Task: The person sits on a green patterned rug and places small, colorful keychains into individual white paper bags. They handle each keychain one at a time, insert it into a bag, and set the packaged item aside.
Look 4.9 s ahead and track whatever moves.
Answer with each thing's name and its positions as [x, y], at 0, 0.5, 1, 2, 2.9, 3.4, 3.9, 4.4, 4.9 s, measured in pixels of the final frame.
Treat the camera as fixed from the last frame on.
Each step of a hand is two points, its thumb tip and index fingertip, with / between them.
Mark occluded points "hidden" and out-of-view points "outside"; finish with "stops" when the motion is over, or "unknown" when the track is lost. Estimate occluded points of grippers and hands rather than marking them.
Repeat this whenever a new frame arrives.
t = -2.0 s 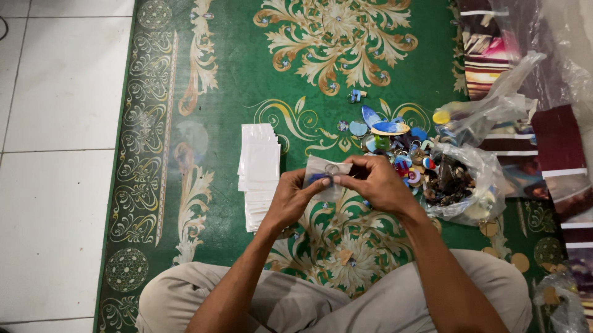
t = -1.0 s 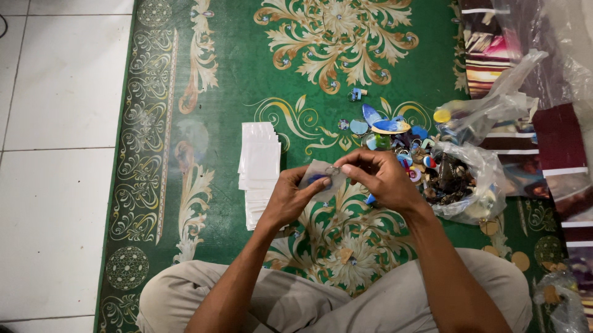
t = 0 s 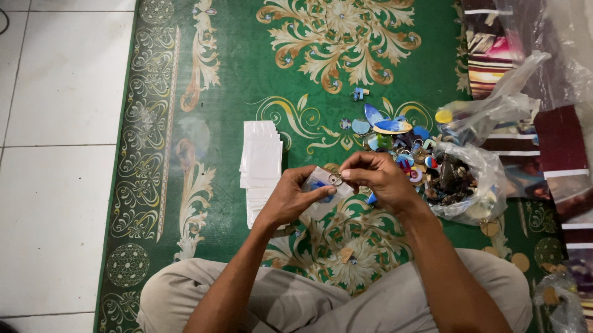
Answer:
small white bag with clear front: [325, 191] [326, 189] [323, 180] [322, 181] [329, 176] [333, 168] [321, 166] [312, 168] [314, 162]
dark blue round keychain: [323, 190] [327, 190] [323, 183] [323, 184] [331, 188] [330, 178] [315, 169] [310, 170] [317, 166]
left hand: [335, 190]/[332, 189] [336, 183]/[338, 182] [324, 174]/[330, 165] [326, 175]/[330, 168] [336, 178]/[338, 181] [338, 187]/[336, 175] [319, 176]/[312, 156] [313, 163]/[308, 151] [315, 169]/[307, 153]
right hand: [341, 175]/[340, 172] [338, 173]/[337, 169] [333, 170]/[325, 154] [338, 167]/[336, 164] [341, 164]/[345, 155] [346, 156]/[348, 161] [334, 174]/[332, 166] [323, 182]/[319, 173] [330, 168]/[328, 162]

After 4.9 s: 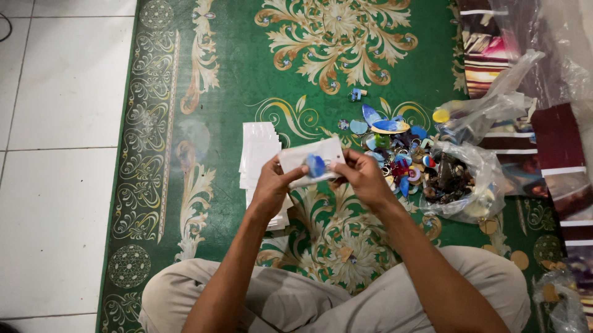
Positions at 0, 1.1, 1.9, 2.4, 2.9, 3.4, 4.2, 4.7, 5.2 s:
small white bag with clear front: [312, 162] [311, 169] [321, 173] [326, 180] [330, 175] [331, 178] [328, 180] [329, 177] [317, 170]
dark blue round keychain: [315, 166] [309, 171] [319, 183] [328, 191] [333, 185] [335, 187] [332, 190] [335, 186] [322, 182]
left hand: [313, 169]/[305, 154] [313, 168]/[305, 160] [321, 188]/[320, 177] [320, 166]/[322, 164] [317, 164]/[316, 162] [317, 167]/[317, 166] [323, 170]/[322, 168] [316, 165]/[319, 166] [313, 163]/[313, 165]
right hand: [328, 167]/[326, 162] [322, 168]/[319, 176] [334, 163]/[334, 166] [332, 170]/[330, 172] [332, 164]/[337, 168] [330, 166]/[336, 172] [325, 170]/[329, 172] [330, 164]/[336, 171] [320, 164]/[322, 169]

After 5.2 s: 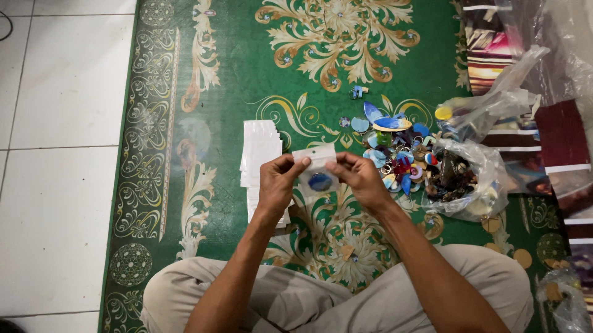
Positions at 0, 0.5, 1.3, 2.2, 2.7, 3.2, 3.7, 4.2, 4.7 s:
small white bag with clear front: [316, 169] [311, 163] [310, 158] [286, 110] [301, 111] stops
dark blue round keychain: [320, 181] [315, 174] [314, 169] [290, 119] stops
small white bag with clear front: [262, 156] [262, 156] [262, 156] [255, 153] [297, 140] [355, 184] [345, 186] [337, 175] [335, 173]
left hand: [314, 161]/[313, 163] [303, 152]/[305, 157] [292, 147]/[290, 145] [255, 166]/[240, 162] [287, 158]/[284, 158] [342, 178]/[342, 174] [337, 183]/[331, 180] [343, 189]/[327, 147] [338, 191]/[324, 149]
right hand: [321, 163]/[322, 168] [319, 171]/[321, 169] [320, 171]/[323, 168] [297, 122]/[302, 110] [334, 148]/[331, 152] [351, 184]/[356, 187] [350, 177]/[346, 176] [339, 175]/[340, 175] [343, 170]/[342, 175]

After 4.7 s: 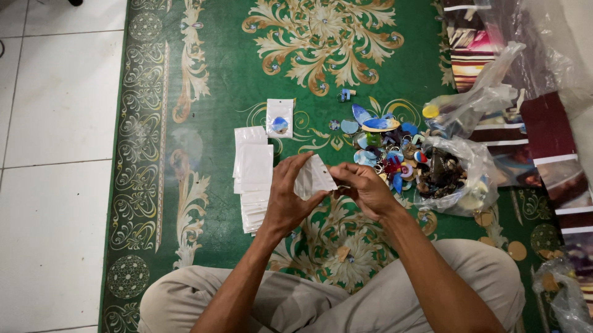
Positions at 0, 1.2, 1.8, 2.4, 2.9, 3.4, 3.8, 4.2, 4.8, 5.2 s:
small white bag with clear front: [314, 177] [312, 169] [324, 160] [318, 166] [310, 177] [312, 178] [305, 178] [299, 171] [305, 176] [301, 176]
left hand: [327, 194]/[310, 153] [332, 188]/[315, 163] [314, 174]/[313, 168] [318, 176]/[315, 174] [320, 180]/[315, 184] [315, 183]/[310, 191] [308, 185]/[305, 191] [308, 179]/[309, 183] [307, 182]/[308, 188] [306, 182]/[302, 193]
right hand: [331, 173]/[330, 178] [323, 177]/[329, 182] [313, 182]/[314, 185] [312, 187]/[315, 179] [313, 189]/[313, 180] [322, 183]/[322, 186] [315, 187]/[318, 191] [313, 185]/[312, 181] [313, 186]/[314, 185] [314, 186]/[316, 187]

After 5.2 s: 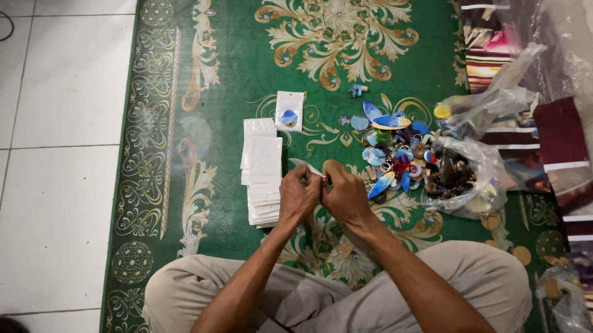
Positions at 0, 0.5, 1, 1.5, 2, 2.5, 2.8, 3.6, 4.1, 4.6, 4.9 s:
small white bag with clear front: [310, 169] [321, 172] [322, 178] [315, 176] [318, 174] [324, 182] [324, 181] [315, 176] [318, 174] [322, 178] [314, 168]
left hand: [315, 176]/[310, 186] [319, 183]/[319, 157] [332, 189]/[323, 157] [326, 182]/[315, 163] [321, 179]/[319, 168] [333, 183]/[329, 174] [333, 183]/[329, 171] [326, 183]/[317, 162] [333, 182]/[318, 160] [337, 191]/[322, 155] [326, 182]/[320, 159]
right hand: [323, 181]/[325, 181] [330, 173]/[332, 175] [329, 172]/[341, 171] [322, 180]/[315, 173] [314, 191]/[310, 190] [318, 205]/[329, 206] [315, 204]/[325, 202] [327, 180]/[320, 173] [370, 128]/[370, 116] [360, 128]/[363, 116] [361, 128]/[361, 121]

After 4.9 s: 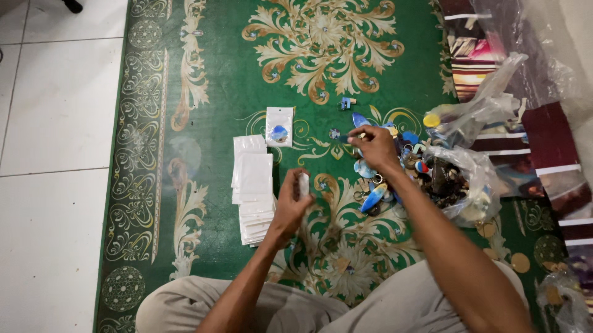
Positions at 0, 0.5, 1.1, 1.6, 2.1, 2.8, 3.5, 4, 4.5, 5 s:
small white bag with clear front: [303, 186] [304, 191] [301, 199] [300, 203] [303, 199] [300, 199] stops
light blue round keychain: [345, 139] [328, 174] [332, 197] [330, 202] [330, 200] [320, 198] [321, 198] [318, 196] stops
left hand: [316, 200]/[309, 176] [315, 190]/[316, 185] [319, 189]/[319, 198] [320, 191]/[320, 212] [326, 196]/[326, 195] [322, 194]/[326, 195] [313, 187]/[322, 198] [314, 184]/[318, 186] [317, 188]/[322, 193] [323, 192]/[320, 188]
right hand: [349, 142]/[349, 135] [340, 173]/[340, 165] [341, 199]/[342, 203] [347, 204]/[351, 207] [337, 207]/[340, 204] [346, 194]/[340, 197] [341, 194]/[336, 180] [328, 202]/[335, 184] [334, 192]/[335, 192] [332, 199]/[332, 191]

